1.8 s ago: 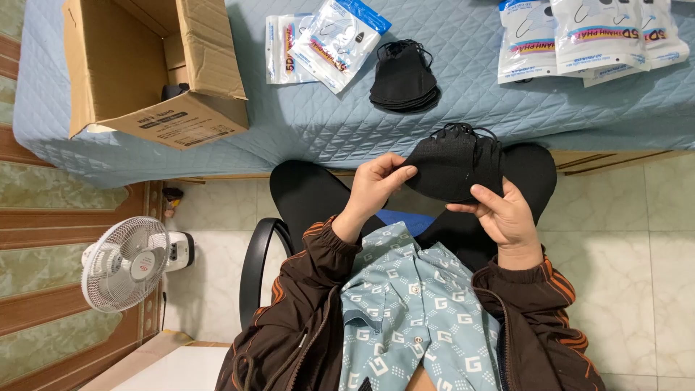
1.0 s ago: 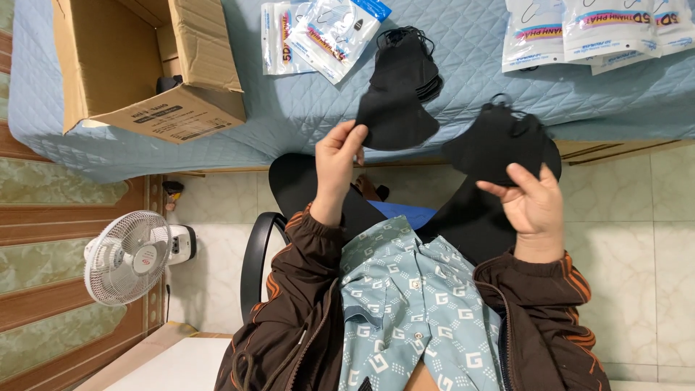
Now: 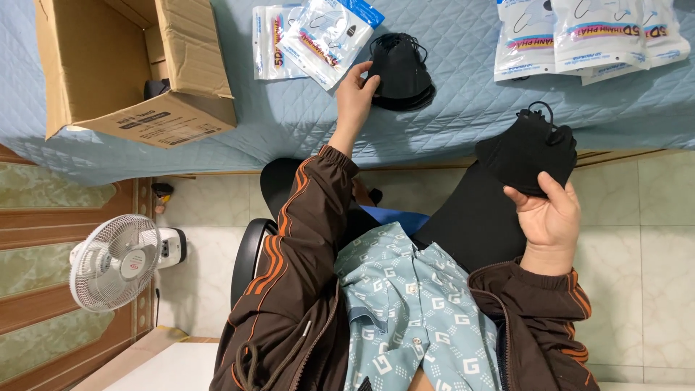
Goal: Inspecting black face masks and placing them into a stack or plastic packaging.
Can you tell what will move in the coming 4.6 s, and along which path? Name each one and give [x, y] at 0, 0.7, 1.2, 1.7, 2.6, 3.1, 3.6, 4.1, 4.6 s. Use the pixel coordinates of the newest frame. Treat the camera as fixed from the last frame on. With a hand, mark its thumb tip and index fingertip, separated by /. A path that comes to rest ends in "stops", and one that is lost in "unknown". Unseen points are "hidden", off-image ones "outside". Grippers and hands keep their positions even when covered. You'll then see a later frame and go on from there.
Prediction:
small bunch of black face masks: [528, 154] [505, 155] [461, 165] [442, 173] [447, 170] [461, 172] [480, 162] stops
black face mask: hidden hidden hidden hidden [439, 170] [422, 165] [366, 141] [397, 57] [394, 69]
left hand: [376, 76]/[373, 63] [377, 97]/[363, 85] [406, 165]/[418, 153] [408, 185]/[406, 178] [392, 171]/[397, 160] [381, 164]/[385, 156] [339, 139]/[343, 134] [366, 71]/[370, 64] [365, 82]/[366, 76]
right hand: [540, 178]/[546, 159] [524, 177]/[526, 160] [479, 186]/[478, 169] [472, 186]/[462, 175] [473, 190]/[466, 176] [480, 187]/[474, 175] [502, 178]/[498, 162] [506, 182]/[511, 154] [502, 183]/[504, 156]

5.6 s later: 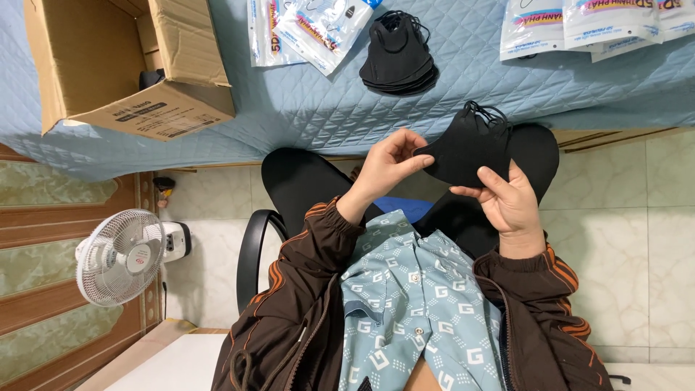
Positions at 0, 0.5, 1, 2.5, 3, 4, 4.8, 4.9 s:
small bunch of black face masks: [467, 150] [465, 152] [475, 154] [503, 143] [499, 144] [461, 154] [470, 154] [475, 155]
black face mask: hidden [455, 150] [441, 145] [399, 47] stops
left hand: [430, 160]/[426, 145] [416, 150]/[416, 147] [405, 144]/[407, 137] [372, 60]/[369, 53] [373, 68]/[354, 57] [429, 166]/[425, 162] [418, 157]/[412, 155] [415, 155]/[410, 155]
right hand: [484, 171]/[484, 153] [485, 169]/[479, 151] [485, 169]/[479, 150] [521, 166]/[528, 135] [517, 166]/[523, 136] [481, 173]/[479, 157] [487, 174]/[484, 159] [490, 174]/[486, 159]

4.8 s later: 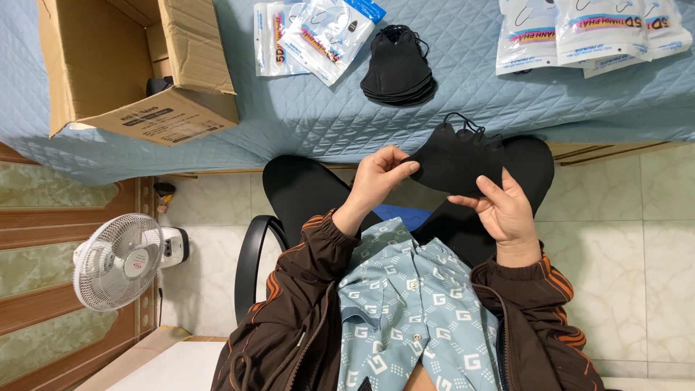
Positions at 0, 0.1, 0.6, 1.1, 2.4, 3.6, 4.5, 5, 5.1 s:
stack of black face masks: [399, 72] [399, 72] [399, 72] [399, 72] [399, 72] [399, 72] [406, 69] [395, 90] [392, 96]
small bunch of black face masks: [467, 164] [472, 165] [479, 160] [481, 161] [457, 167] [408, 59] hidden hidden hidden
black face mask: [450, 161] [444, 159] [373, 117] [389, 56] [398, 65] hidden hidden hidden hidden
left hand: [416, 166]/[411, 164] [413, 164]/[408, 163] [348, 132]/[350, 122] [357, 80]/[351, 60] [422, 157]/[431, 154] [384, 83]/[379, 61] [399, 84]/[382, 90] [403, 107]/[395, 93] [399, 112]/[390, 99]
right hand: [484, 184]/[481, 169] [486, 184]/[483, 170] [499, 174]/[497, 160] [499, 176]/[501, 152] [475, 181]/[471, 165] [474, 174]/[470, 144] [426, 74]/[444, 61] [416, 90]/[418, 84] [415, 94]/[416, 85]

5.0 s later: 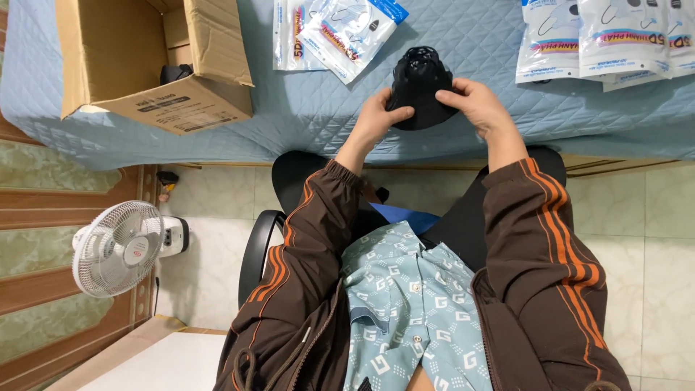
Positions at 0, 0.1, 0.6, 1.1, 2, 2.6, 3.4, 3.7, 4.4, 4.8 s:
stack of black face masks: [420, 91] [416, 97] [387, 135] [328, 145] [272, 129] [303, 140] [349, 192] [375, 225] [429, 226] [448, 230]
white and blue plastic mask pouch: [352, 32] [352, 32] [352, 32] [352, 32] [346, 28] [336, 86] [364, 131] [384, 146] [417, 143] [420, 145]
left hand: [420, 109]/[411, 95] [414, 114]/[406, 100] [408, 145]/[395, 90] [355, 150]/[349, 126] [318, 141]/[315, 131] [337, 154]/[345, 128] [357, 173]/[371, 160] [380, 185]/[394, 182] [405, 188]/[417, 184] [410, 191]/[425, 188]
right hand: [433, 93]/[435, 87] [432, 97]/[433, 88] [402, 129]/[400, 119] [350, 109]/[349, 94] [363, 56]/[380, 70] [366, 115]/[363, 111] [392, 150]/[392, 156] [400, 172]/[395, 160] [431, 163]/[423, 159] [437, 171]/[427, 154]

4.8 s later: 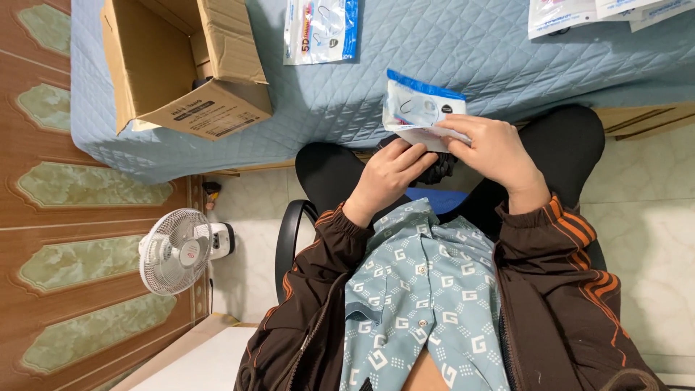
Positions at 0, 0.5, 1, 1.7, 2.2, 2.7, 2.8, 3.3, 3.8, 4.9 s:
stack of black face masks: [432, 166] [424, 158] [412, 145] [402, 145] [404, 150] [401, 152] [400, 153] [400, 161] stops
white and blue plastic mask pouch: [424, 110] [445, 68] [418, 75] [435, 78] [421, 82] [427, 81] [428, 82] [422, 86] [419, 90] [415, 95]
left hand: [420, 158]/[435, 154] [414, 162]/[425, 145] [412, 150]/[395, 115] [403, 152]/[393, 117] [406, 153]/[397, 120] [398, 139]/[378, 112] [394, 139]/[380, 114] [400, 140]/[398, 135] [396, 137]/[395, 135] [397, 152]/[393, 144]
right hand: [449, 138]/[438, 123] [473, 100]/[463, 85] [442, 110]/[436, 102] [434, 122]/[429, 106] [424, 121]/[424, 105] [416, 129]/[415, 111] [414, 131]/[413, 112] [407, 136]/[405, 119] stops

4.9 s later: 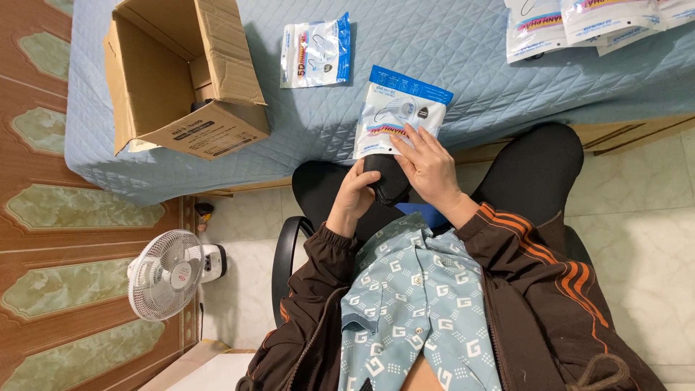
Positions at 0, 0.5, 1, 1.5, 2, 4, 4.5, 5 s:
white and blue plastic mask pouch: [402, 114] [398, 111] [393, 125] [378, 130] [393, 119] [565, 16] hidden hidden
left hand: [387, 167]/[383, 159] [383, 153]/[376, 151] [375, 150]/[378, 144] [370, 145]/[367, 134] [385, 143]/[381, 126] [336, 132]/[339, 124] [271, 93]/[273, 83] [213, 28]/[213, 24]
right hand: [393, 155]/[389, 135] [390, 157]/[384, 138] [384, 162]/[380, 144] [371, 188]/[369, 151] [395, 149]/[393, 142] [564, 14]/[577, 29] [458, 19]/outside [349, 79]/[361, 56]

